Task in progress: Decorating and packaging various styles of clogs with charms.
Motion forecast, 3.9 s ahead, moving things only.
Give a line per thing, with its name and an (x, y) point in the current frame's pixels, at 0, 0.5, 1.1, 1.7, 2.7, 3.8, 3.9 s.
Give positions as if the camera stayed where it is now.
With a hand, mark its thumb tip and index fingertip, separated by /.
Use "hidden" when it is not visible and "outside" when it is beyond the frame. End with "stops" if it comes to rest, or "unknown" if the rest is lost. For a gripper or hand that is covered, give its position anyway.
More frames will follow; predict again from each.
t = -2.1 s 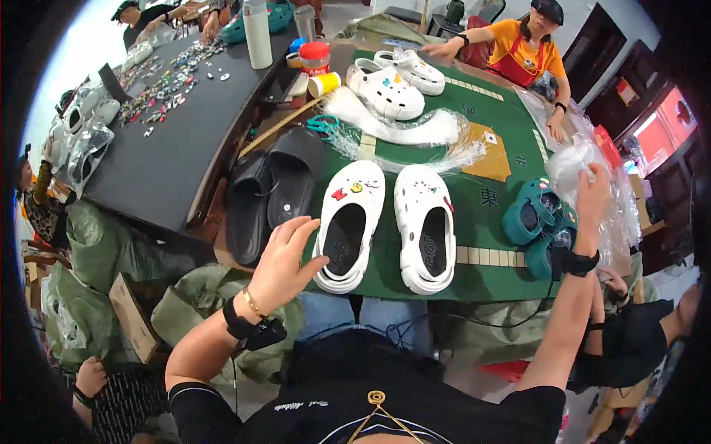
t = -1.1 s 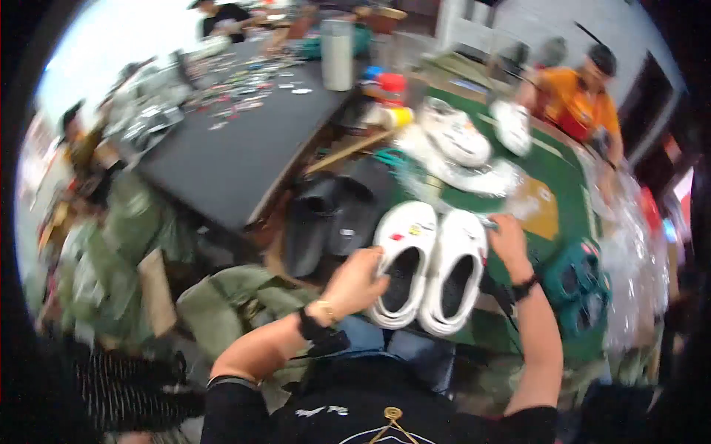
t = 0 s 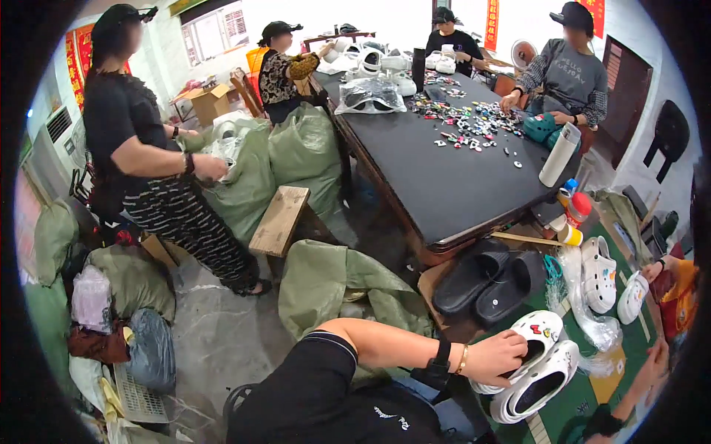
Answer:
thin clear plastic tie: (588, 369) (560, 393) (524, 399) (551, 370) (520, 405) (445, 424) (446, 414)
left hand: (507, 381)/(515, 366) (494, 390)/(493, 384) (519, 366)/(518, 362) (521, 360)/(542, 341) (503, 407)/(507, 403) (419, 405)/(431, 407) (424, 401)/(436, 403)
right hand: (657, 345)/(657, 342) (560, 402)/(563, 399) (505, 418)/(526, 403) (561, 396)/(561, 395) (529, 410)/(530, 410) (465, 439)/(472, 434) (473, 433)/(482, 429)

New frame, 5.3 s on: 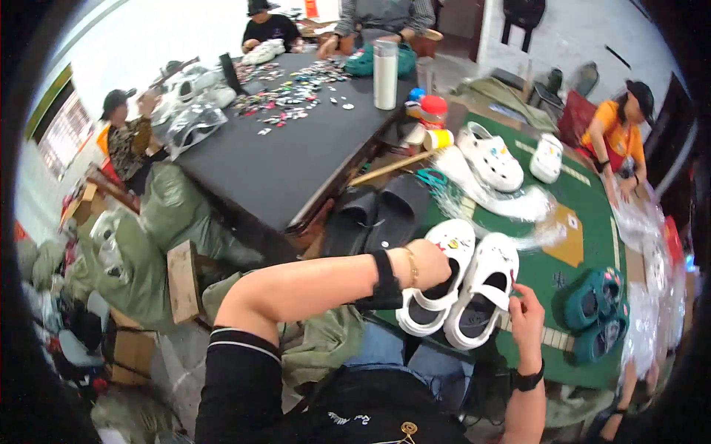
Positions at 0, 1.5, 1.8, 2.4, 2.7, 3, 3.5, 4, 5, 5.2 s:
thin clear plastic tie: (481, 282) (519, 266) (481, 262) (480, 266) (481, 264) (475, 263) (480, 263) (467, 263) stops
left hand: (427, 280)/(424, 276) (503, 266)/(505, 260) (468, 252)/(469, 253) (466, 270)/(467, 268) (471, 261)/(469, 263) (469, 269)/(469, 266) (470, 274)/(475, 261) (453, 246)/(456, 253) (454, 253)/(459, 261) (456, 254)/(459, 262)
right hand: (513, 300)/(515, 288) (530, 280)/(535, 280) (502, 271)/(510, 264) (493, 270)/(491, 264) (490, 270)/(489, 266) (484, 271)/(485, 261) (486, 271)/(486, 264) (480, 274)/(480, 272) (473, 274)/(473, 273) (473, 274)/(473, 272)

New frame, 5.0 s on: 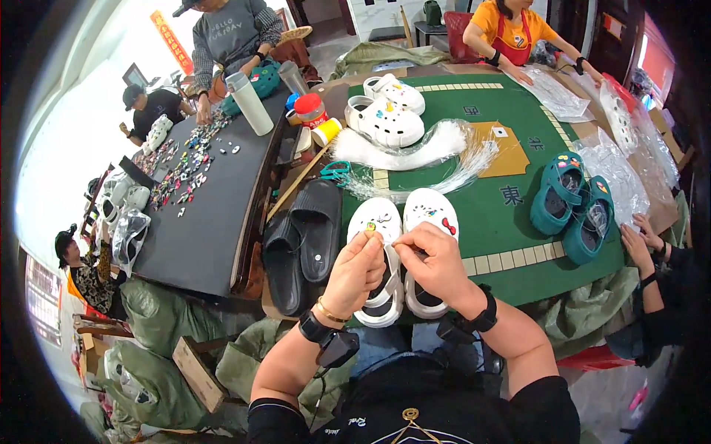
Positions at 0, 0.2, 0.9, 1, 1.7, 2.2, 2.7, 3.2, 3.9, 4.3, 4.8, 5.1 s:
thin clear plastic tie: (388, 243) (388, 244) (386, 245) (387, 244) (386, 245) (386, 245) (384, 243) (405, 238) (400, 242) (396, 246) stops
left hand: (374, 238)/(383, 243) (375, 239)/(383, 244) (373, 238)/(380, 242) (369, 235)/(376, 239) (371, 236)/(378, 238) (370, 237)/(378, 240) (371, 238)/(376, 242) (399, 239)/(406, 244) (397, 250)/(399, 250) (385, 247)/(389, 249) stops
right hand: (402, 249)/(402, 247) (402, 249)/(401, 246) (400, 250)/(400, 249) (402, 249)/(402, 248) (401, 248)/(400, 246) (401, 252)/(402, 251) (397, 248)/(397, 245) (415, 241)/(412, 238) (409, 242)/(407, 236) (411, 250)/(411, 246) stops

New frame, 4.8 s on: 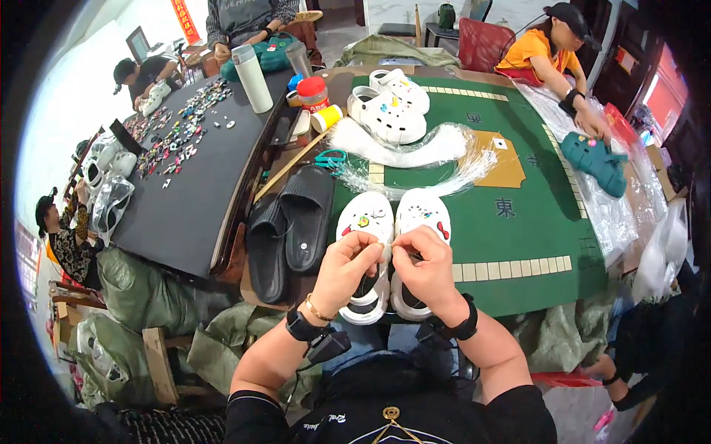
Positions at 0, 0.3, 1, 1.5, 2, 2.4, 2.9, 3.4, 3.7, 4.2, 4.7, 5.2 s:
white clog with red and yellow charms: (364, 256) (364, 256) (364, 256) (364, 256) (364, 256) (363, 257) (390, 271) (552, 199) (547, 195) stops
white clog with red bow charm: (420, 254) (420, 254) (420, 254) (420, 254) (420, 254) (419, 246) (439, 247) (580, 218) (578, 211) stops
thin clear plastic tie: (388, 244) (389, 247) (379, 255) (381, 258) (411, 285) hidden hidden hidden hidden hidden hidden hidden
left hand: (378, 246)/(380, 249) (379, 249)/(380, 252) (375, 258)/(373, 257) (376, 265)/(373, 265) (314, 252)/(304, 232) (326, 281)/(329, 263) (349, 298)/(350, 277) (377, 295)/(381, 277) (439, 283)/(441, 260) (449, 251)/(441, 245) (438, 244)/(437, 242) (390, 266)/(385, 257)
right hand: (399, 251)/(400, 248) (400, 253)/(401, 251) (388, 257)/(390, 254) (389, 267)/(388, 259) (424, 277)/(433, 265) (362, 290)/(394, 259) (414, 261)/(418, 248) (580, 209)/(583, 212) (490, 210)/(492, 205) (418, 212)/(420, 216) (417, 210)/(419, 213) (429, 180)/(432, 179)

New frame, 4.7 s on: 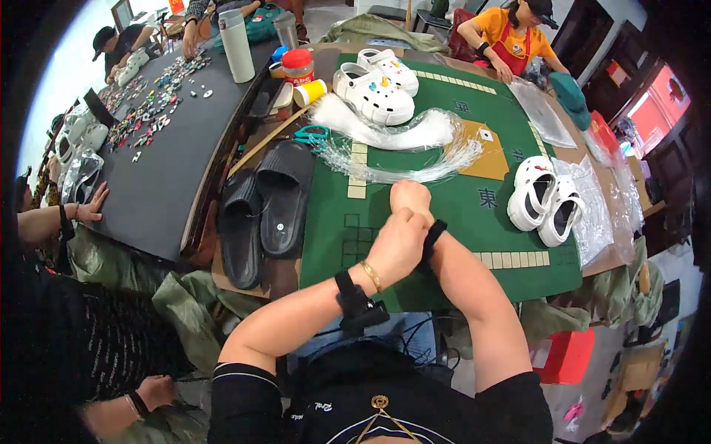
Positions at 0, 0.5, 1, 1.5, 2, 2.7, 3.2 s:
white clog with blue and yellow charms: (373, 94) (373, 94) (373, 94) (365, 87) (370, 80) (336, 233) (346, 187)
white clog with colorful charms: (390, 70) (390, 70) (390, 70) (375, 62) (386, 47) (387, 251) (396, 200)
left hand: (422, 230)/(421, 228) (372, 251)/(368, 241) (333, 290)/(331, 279) (327, 294)/(327, 285) (333, 291)/(332, 282) (332, 289)/(310, 251) (337, 227)/(324, 191)
right hand: (398, 193)/(399, 196) (412, 163)/(415, 163) (392, 87)/(379, 74) (379, 73)/(377, 70) (392, 71)/(393, 67) (405, 265)/(393, 251) (415, 208)/(411, 169)

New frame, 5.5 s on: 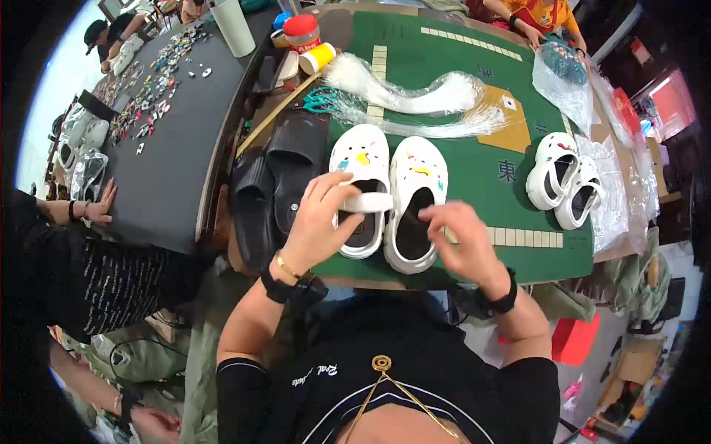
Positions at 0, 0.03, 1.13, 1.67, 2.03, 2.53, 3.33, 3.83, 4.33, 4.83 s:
thin clear plastic tie: (422, 219) (418, 229) (403, 260) (380, 291) (387, 298) (378, 230) (391, 189) (385, 172) (384, 178) (382, 181)
left hand: (358, 215)/(357, 189) (356, 220)/(354, 196) (359, 248)/(374, 246) (334, 268)/(340, 277) (346, 281)/(346, 285) (333, 218)/(334, 218) (323, 172)/(318, 159) (360, 173)/(368, 173) (377, 184)/(378, 181) (368, 184)/(368, 183)
right hand: (434, 233)/(435, 230) (433, 245)/(432, 243) (437, 276)/(435, 270) (432, 301)/(430, 296) (426, 292)/(426, 287) (432, 251)/(426, 239) (457, 191)/(453, 190) (408, 173)/(406, 167) (394, 181)/(392, 175) (396, 187)/(398, 185)

